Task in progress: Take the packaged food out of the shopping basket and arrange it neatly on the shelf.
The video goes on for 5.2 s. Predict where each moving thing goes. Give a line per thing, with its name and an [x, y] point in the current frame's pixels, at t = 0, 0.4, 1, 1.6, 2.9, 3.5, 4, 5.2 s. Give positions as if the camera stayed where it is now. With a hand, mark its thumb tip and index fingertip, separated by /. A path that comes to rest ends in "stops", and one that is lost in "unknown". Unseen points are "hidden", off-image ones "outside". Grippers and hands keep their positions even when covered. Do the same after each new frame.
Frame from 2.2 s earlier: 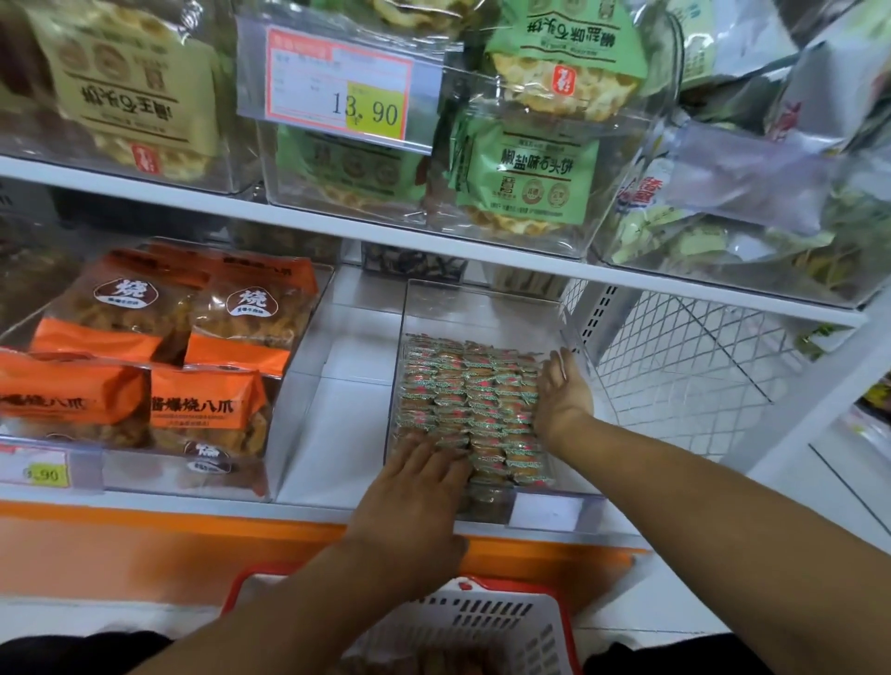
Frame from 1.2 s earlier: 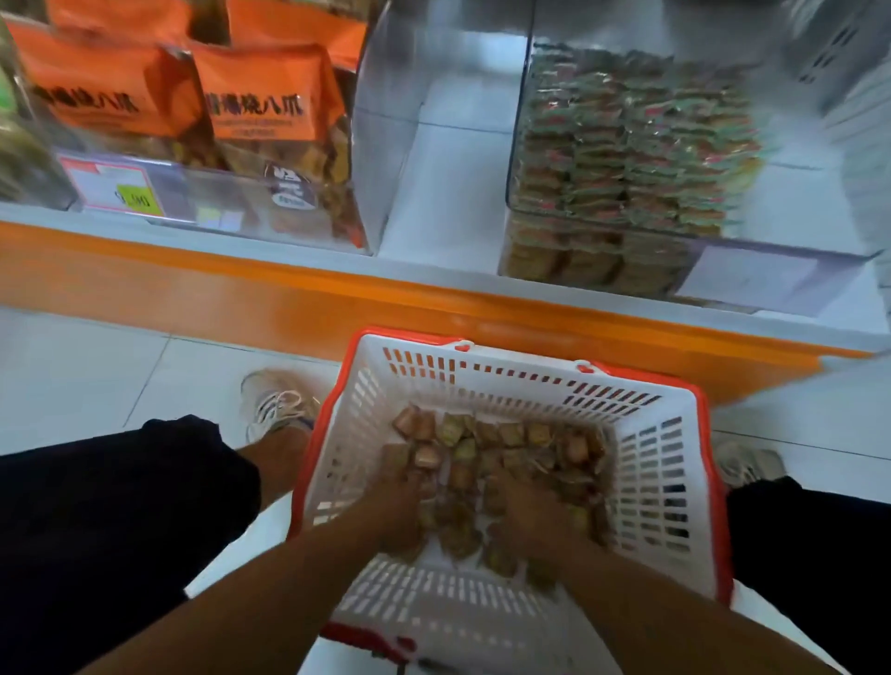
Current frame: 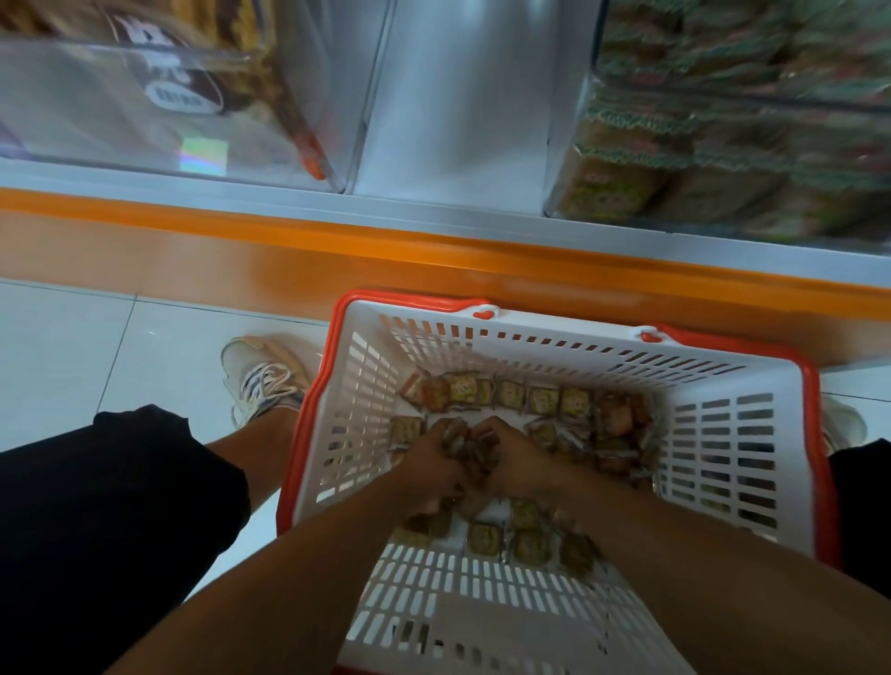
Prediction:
bunch of small wrapped cakes: [471, 451] [488, 477] hidden hidden hidden hidden hidden hidden
left hand: [470, 482]/[474, 443] [486, 458]/[490, 451] unknown
right hand: [477, 483]/[474, 444] [502, 460]/[475, 421] unknown

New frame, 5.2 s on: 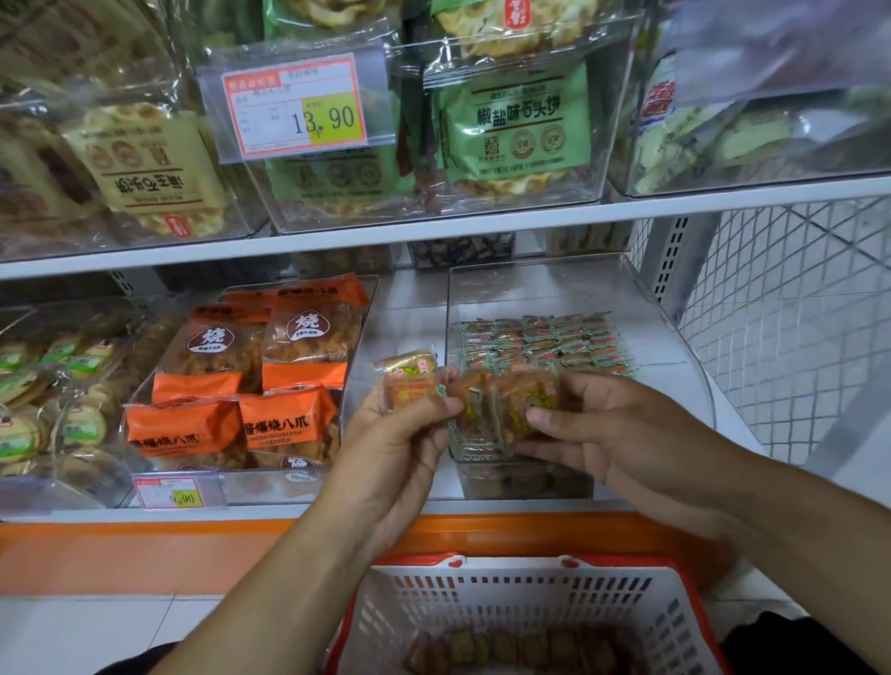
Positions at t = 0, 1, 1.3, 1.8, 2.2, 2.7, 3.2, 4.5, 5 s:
bunch of small wrapped cakes: [471, 399] [501, 412] [491, 415] [481, 398] [520, 380] [498, 385] [512, 411] [603, 421] hidden
left hand: [465, 410]/[456, 375] [539, 438]/[526, 398] [517, 422]/[512, 400] [517, 400]/[510, 383] [478, 379]/[515, 384] [494, 376]/[515, 383] [471, 376]/[528, 380] [547, 507]/[554, 443] outside
right hand: [531, 423]/[502, 387] [619, 381]/[614, 363] [619, 409]/[608, 364] [510, 462]/[492, 332] [527, 405]/[540, 353] [543, 365]/[512, 316] [514, 436]/[509, 353] [640, 406]/[622, 397] outside

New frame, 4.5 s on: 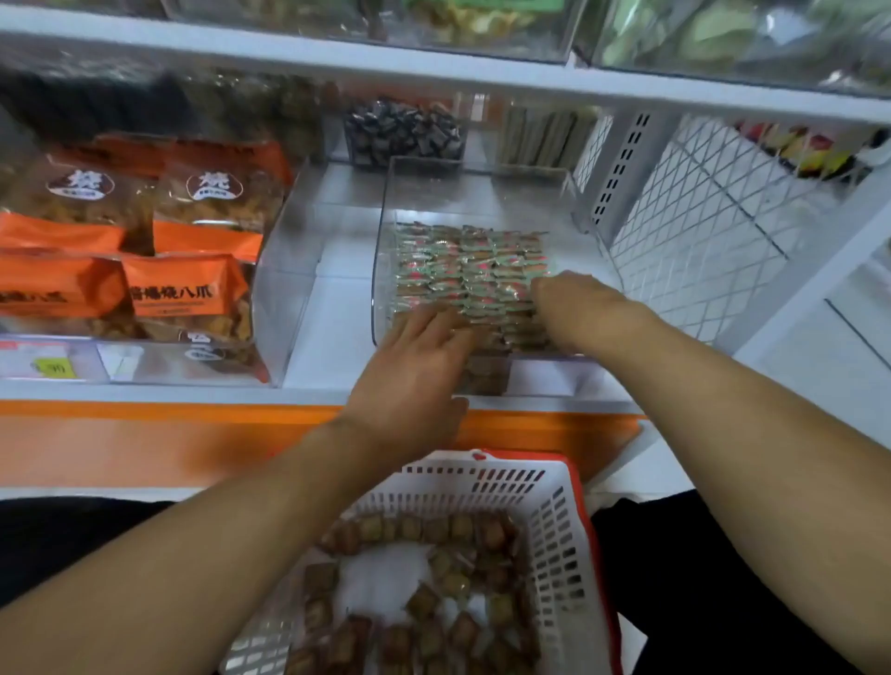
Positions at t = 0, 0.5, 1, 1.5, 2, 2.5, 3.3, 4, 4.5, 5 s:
bunch of small wrapped cakes: [397, 643] [397, 643] [397, 621] [386, 589] [387, 562] [404, 419] [403, 246] [441, 247] [434, 228] [417, 218]
left hand: [464, 392]/[479, 335] [373, 624]/[360, 580] outside/[350, 606] [396, 608]/[403, 604] [405, 556]/[413, 561] [424, 392]/[443, 403] [386, 252]/[452, 305] [388, 257]/[439, 287] [437, 285]/[442, 283] [449, 276]/[443, 297]
right hand: [562, 310]/[547, 303] [512, 616]/[508, 579] unknown

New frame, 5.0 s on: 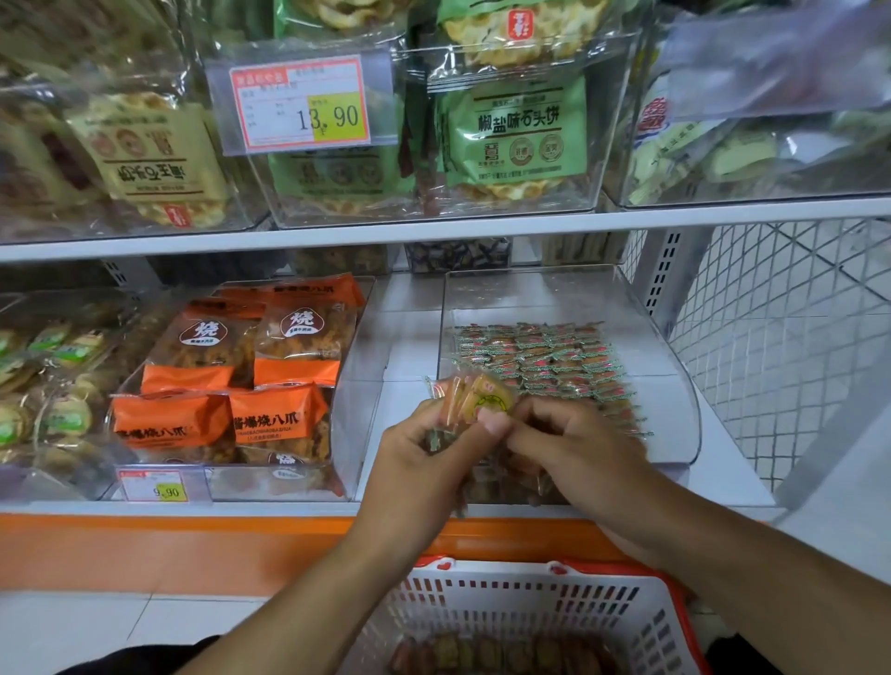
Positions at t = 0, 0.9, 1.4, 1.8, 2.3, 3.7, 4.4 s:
bunch of small wrapped cakes: [476, 425] [481, 402] [496, 404] [506, 406] [554, 393] [514, 474] [501, 417]
left hand: [508, 410]/[504, 426] [477, 387]/[494, 391] [467, 355]/[500, 378] [479, 387]/[514, 400] [486, 368]/[527, 400] [518, 399]/[542, 399] [470, 387]/[485, 359]
right hand: [491, 416]/[485, 441] [503, 420]/[513, 350] [507, 431]/[509, 404] [526, 418]/[507, 360] [573, 421]/[579, 349] [631, 439]/[630, 440] [525, 407]/[525, 352]

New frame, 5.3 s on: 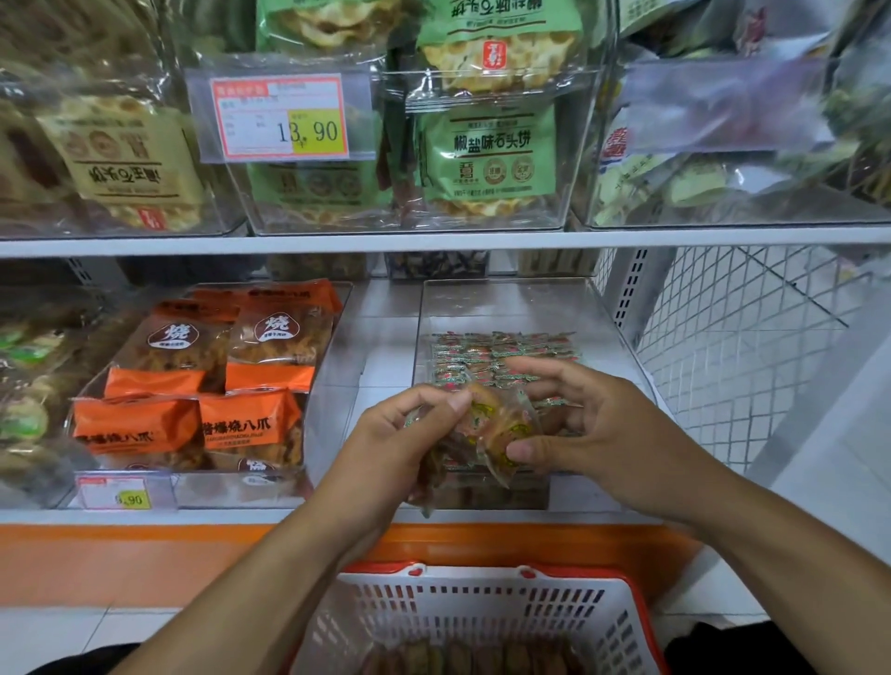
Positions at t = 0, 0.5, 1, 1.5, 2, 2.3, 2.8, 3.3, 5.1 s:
bunch of small wrapped cakes: [476, 434] [458, 451] [445, 440] [481, 414] [483, 415] [494, 424] [487, 435] [490, 444] hidden
left hand: [473, 395]/[473, 419] [398, 360]/[460, 372] [409, 412]/[445, 353] [440, 396]/[470, 369] [444, 399]/[438, 381] [449, 423]/[448, 393] [458, 424]/[437, 344] [447, 418]/[466, 384] [471, 512]/[470, 502]
right hand: [515, 461]/[503, 364] [500, 505]/[477, 439] [465, 443]/[426, 428] [493, 425]/[485, 368] [503, 449]/[489, 378] [517, 473]/[479, 400] [510, 484]/[480, 402] [494, 479]/[470, 394] [475, 323]/[470, 311]

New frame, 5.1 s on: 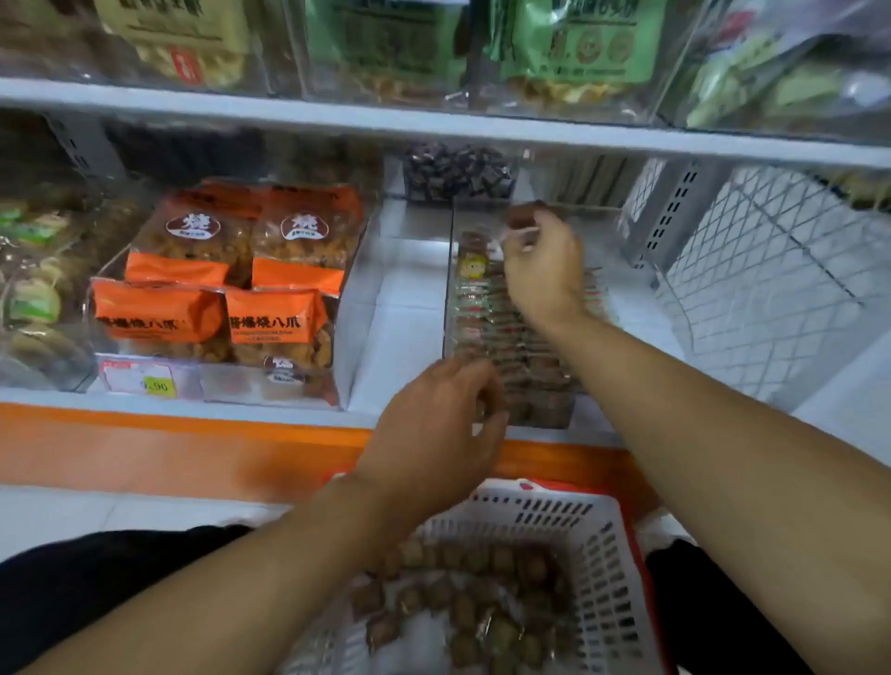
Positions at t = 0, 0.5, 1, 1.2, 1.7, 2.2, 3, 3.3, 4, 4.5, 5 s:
bunch of small wrapped cakes: [480, 626] [480, 626] [460, 574] [451, 561] [448, 553] [480, 580] [534, 351] [535, 322] [509, 328] [499, 317] [503, 323]
left hand: [503, 413]/[504, 403] outside/[386, 642] outside/[427, 643] [448, 674]/[449, 624] [413, 571]/[441, 606] [429, 544]/[446, 547] [505, 359]/[528, 367] [494, 316]/[520, 342] [533, 323]/[531, 317] [488, 310]/[495, 317] [496, 310]/[511, 317]
right hand: [513, 235]/[509, 221] [487, 601]/[492, 591] [465, 669]/[465, 608] [452, 665]/[444, 612] [431, 628]/[422, 580] [482, 590]/[459, 551] [521, 311]/[518, 262] [524, 295]/[530, 255] [508, 306]/[508, 262] [509, 359]/[497, 282] [547, 290]/[520, 266]

